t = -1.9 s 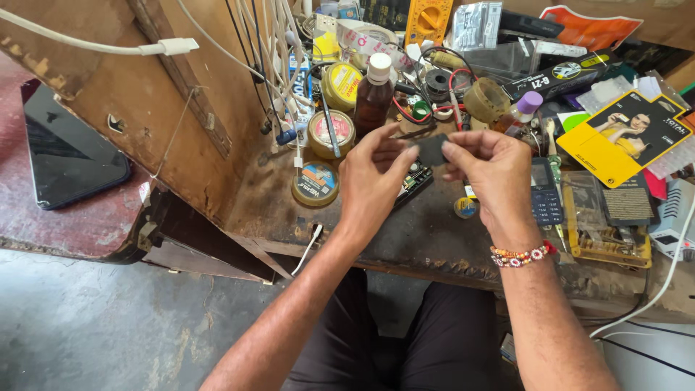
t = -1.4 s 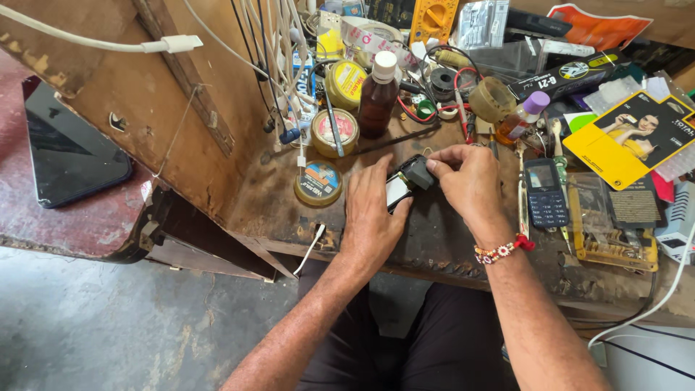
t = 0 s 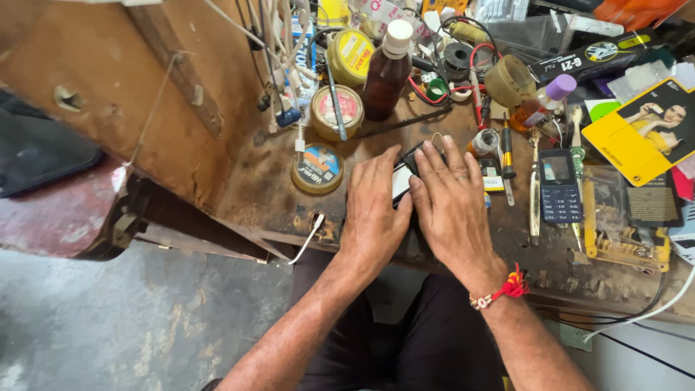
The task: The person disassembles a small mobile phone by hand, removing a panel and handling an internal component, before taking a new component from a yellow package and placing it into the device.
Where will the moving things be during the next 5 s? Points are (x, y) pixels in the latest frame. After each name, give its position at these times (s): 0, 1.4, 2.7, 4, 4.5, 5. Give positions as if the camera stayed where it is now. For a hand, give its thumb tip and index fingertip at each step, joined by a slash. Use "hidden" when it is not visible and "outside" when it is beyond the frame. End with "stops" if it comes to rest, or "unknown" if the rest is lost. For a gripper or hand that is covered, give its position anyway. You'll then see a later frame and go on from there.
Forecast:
small black foam pad: (413, 161) (430, 160) (429, 155) (427, 153) (421, 147) (421, 145)
small black mobile phone body: (405, 177) (421, 178) (427, 177) (426, 173) (425, 168) (425, 166)
left hand: (407, 194)/(396, 145) (412, 134)/(420, 135) (422, 149)/(417, 139) (423, 152)/(418, 141) (418, 147)/(413, 140) (418, 148)/(411, 137)
right hand: (415, 179)/(420, 151) (437, 152)/(441, 143) (439, 150)/(439, 147) (441, 145)/(436, 150) (433, 176)/(433, 176) (447, 183)/(455, 163)

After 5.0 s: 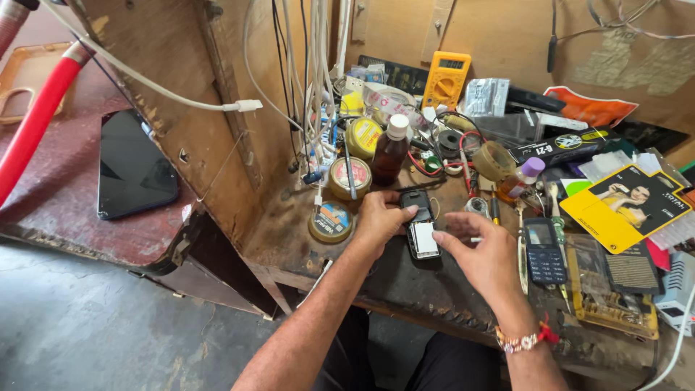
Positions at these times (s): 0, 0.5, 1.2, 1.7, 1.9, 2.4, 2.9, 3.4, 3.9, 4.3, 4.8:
left hand: (414, 210)/(409, 201) (414, 211)/(411, 202) (420, 221)/(416, 211) (416, 218)/(417, 214) (414, 215)/(417, 213) (406, 204)/(415, 208) (415, 210)/(416, 205) (414, 210)/(417, 204) (403, 194)/(413, 192) (411, 205)/(408, 191) (408, 202)/(405, 185)
right hand: (436, 237)/(443, 221) (422, 260)/(423, 234) (430, 255)/(426, 235) (428, 211)/(427, 200) (429, 213)/(431, 203) (427, 211)/(430, 202) (442, 204)/(441, 200) (424, 210)/(426, 210) (417, 217)/(433, 205) (414, 223)/(429, 211) (424, 226)/(430, 230)

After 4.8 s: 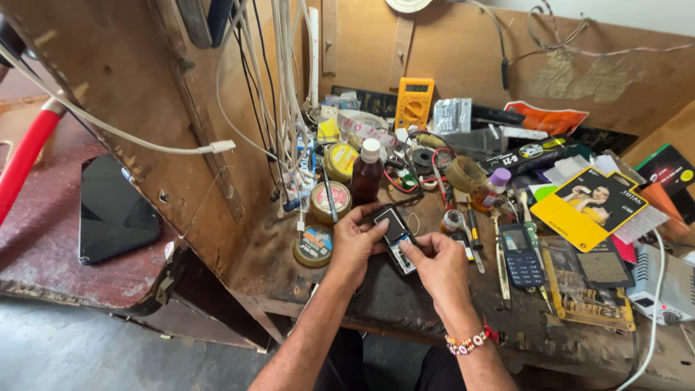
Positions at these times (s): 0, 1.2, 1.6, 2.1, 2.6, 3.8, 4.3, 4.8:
small black mobile phone body: (397, 239) (407, 240) (407, 245) (412, 249) (411, 249) (420, 252) (420, 257) (421, 261)
dark blue phone front cover with keypad: (521, 256) (521, 256) (521, 256) (520, 259) (521, 256) (475, 256) (469, 259) (433, 239)
left hand: (386, 221)/(382, 204) (406, 255)/(404, 250) (413, 257)/(398, 255) (411, 253)/(388, 245) (399, 248)/(387, 244) (403, 254)/(412, 215) (395, 246)/(416, 210) (407, 225)/(407, 216)
right hand: (403, 243)/(409, 246) (418, 255)/(417, 255) (465, 257)/(470, 255) (511, 270)/(540, 261) (518, 266)/(545, 267) (495, 259)/(493, 251) (489, 263)/(485, 255) (445, 242)/(445, 230)

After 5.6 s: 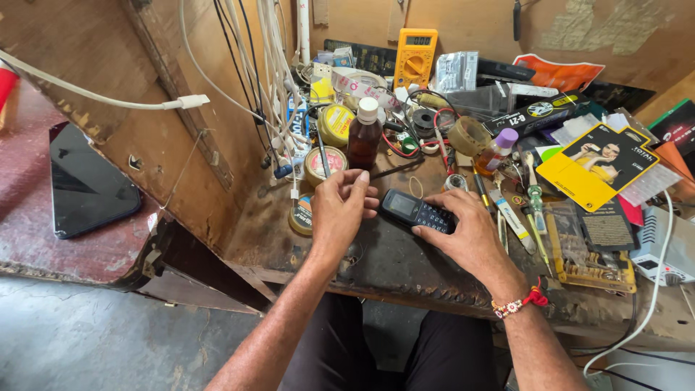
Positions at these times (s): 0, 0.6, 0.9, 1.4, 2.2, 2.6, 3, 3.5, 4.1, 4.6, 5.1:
small black mobile phone body: (416, 220) (416, 217) (415, 217) (409, 214) (411, 202) (409, 195) (413, 192) (415, 186) (406, 207) (407, 211) (405, 213)
dark blue phone front cover with keypad: (418, 213) (417, 212) (417, 213) (407, 209) (404, 201) (402, 194) (408, 190) hidden hidden (399, 212) (397, 213)
left hand: (364, 175)/(366, 174) (396, 196)/(376, 192) (400, 197)/(387, 190) (405, 203)/(405, 194) (414, 221)/(407, 182) (414, 212)/(409, 179) (419, 201)/(410, 172) (430, 182)/(410, 177) (384, 185)/(409, 184) (396, 191)/(410, 173) (395, 192)/(408, 172)
right hand: (416, 231)/(428, 202) (412, 235)/(423, 204) (411, 235)/(424, 197) (409, 230)/(415, 188) (411, 229)/(413, 185) (414, 224)/(412, 183) (419, 217)/(417, 180) (416, 205)/(417, 187) (409, 207)/(432, 180) (401, 257)/(410, 170) (399, 256)/(404, 172)

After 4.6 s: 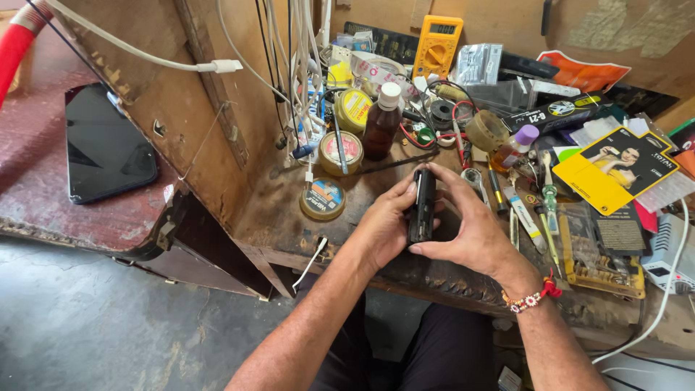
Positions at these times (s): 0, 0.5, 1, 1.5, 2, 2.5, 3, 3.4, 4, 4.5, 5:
small black mobile phone body: (424, 206) (421, 208) (420, 209) (419, 211) (423, 217) (425, 216) (427, 215) (424, 207) (431, 208) (435, 221) (430, 224)
dark blue phone front cover with keypad: (416, 206) (413, 208) hidden hidden hidden hidden (419, 213) (425, 208) (435, 200) (440, 213) (438, 219)
left hand: (412, 186)/(427, 168) (411, 186)/(425, 167) (409, 185)/(426, 172) (422, 191)/(428, 178) (419, 189)/(433, 178) (405, 181)/(424, 169) (417, 193)/(428, 172) (428, 193)/(433, 179) (431, 206)/(436, 191) (411, 215)/(424, 201) (414, 224)/(429, 206)
right hand: (415, 252)/(431, 165) (414, 251)/(425, 166) (411, 253)/(422, 172) (448, 190)/(453, 169) (429, 197)/(439, 173) (412, 260)/(420, 178) (416, 260)/(433, 176) (419, 246)/(430, 183) (438, 209)/(446, 199) (453, 219)/(456, 206) (447, 234)/(452, 219)

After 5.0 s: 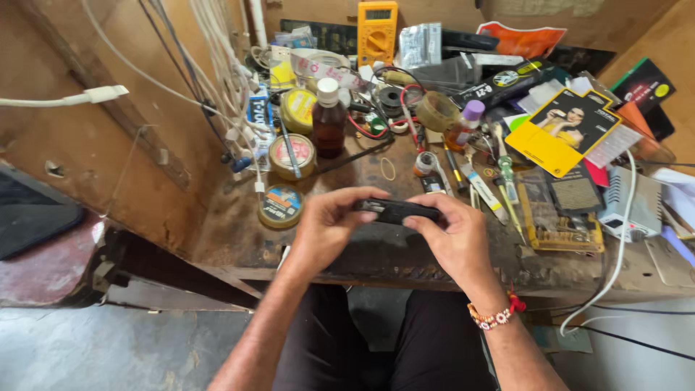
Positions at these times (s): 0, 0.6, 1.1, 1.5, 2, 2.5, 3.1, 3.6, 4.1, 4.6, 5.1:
small black mobile phone body: (395, 212) (393, 210) (381, 188) (376, 196) (380, 188) stops
yellow and black card package: (561, 131) (561, 131) (561, 131) (561, 131) (581, 128) (579, 132) (577, 89) (371, 178) (375, 206) (363, 229) (342, 237)
small black, white and yellow phone battery: hidden (449, 189) (449, 189) (444, 194) (445, 192) (445, 189) (486, 194) (475, 203) (427, 212) (419, 245) (517, 229)
left hand: (371, 216)/(383, 196) (363, 221)/(373, 200) (360, 198)/(358, 182) (375, 212)/(359, 183) (551, 149)/(548, 126) (573, 161)/(551, 128) (559, 97)/(548, 93) (355, 191)/(351, 178) (357, 197)/(369, 191) (351, 219)/(368, 218) (348, 237)/(340, 218)
right hand: (407, 221)/(410, 205) (405, 219)/(409, 198) (477, 189)/(481, 176) (437, 196)/(458, 190) (433, 194)/(448, 187) (432, 194)/(455, 183) (488, 184)/(493, 174) (463, 186)/(456, 186) (405, 206)/(401, 218) (416, 208)/(395, 229) (488, 210)/(490, 212)

